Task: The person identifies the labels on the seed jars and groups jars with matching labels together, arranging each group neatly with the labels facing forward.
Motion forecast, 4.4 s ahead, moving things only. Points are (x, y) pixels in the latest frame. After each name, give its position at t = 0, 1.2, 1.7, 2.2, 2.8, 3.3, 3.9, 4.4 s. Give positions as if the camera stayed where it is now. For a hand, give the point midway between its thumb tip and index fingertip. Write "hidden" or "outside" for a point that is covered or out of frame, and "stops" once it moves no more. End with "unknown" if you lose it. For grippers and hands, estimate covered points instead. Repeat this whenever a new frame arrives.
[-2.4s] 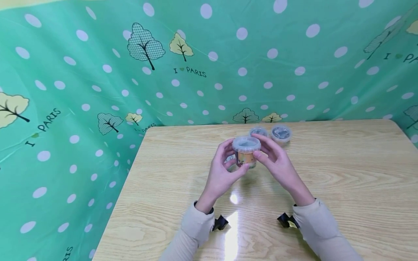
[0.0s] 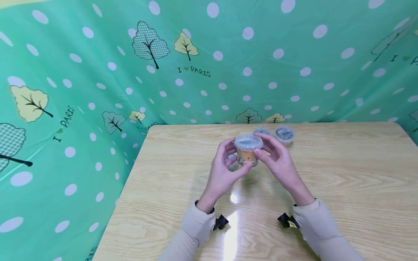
seed jar with orange label: (248, 149) (247, 150) (247, 150) (246, 150) (244, 149) (242, 148) (238, 146) (234, 142)
left hand: (241, 152) (241, 151) (241, 152) (240, 152) (238, 151) (235, 149) (228, 143) (225, 138)
right hand: (254, 143) (256, 141) (256, 142) (255, 142) (254, 142) (251, 141) (246, 141) (242, 136)

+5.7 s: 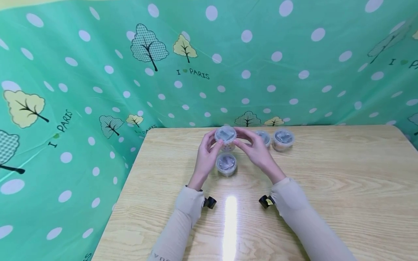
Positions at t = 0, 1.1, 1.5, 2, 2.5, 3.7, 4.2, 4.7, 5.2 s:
left hand: (218, 135) (217, 138) (217, 139) (217, 140) (215, 140) (225, 134) (239, 136) (248, 139) (253, 140)
right hand: (231, 134) (230, 138) (230, 140) (229, 141) (230, 141) (246, 134) (258, 135) (262, 136) (262, 138)

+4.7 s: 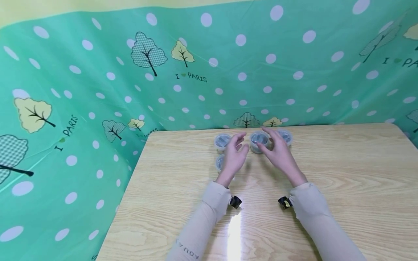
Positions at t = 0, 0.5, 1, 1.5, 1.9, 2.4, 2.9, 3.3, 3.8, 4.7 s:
seed jar with teal label: (259, 142) (259, 142) (258, 142) (257, 141) (257, 141) (258, 138) (257, 136) (256, 137) (254, 139) (250, 147)
left hand: (245, 139) (250, 139) (251, 140) (251, 141) (251, 141) (251, 137) (250, 134) (250, 135) (248, 139) (244, 148)
right hand: (259, 136) (259, 138) (259, 141) (258, 145) (257, 145) (258, 140) (257, 139) (258, 140) (256, 141) (257, 144)

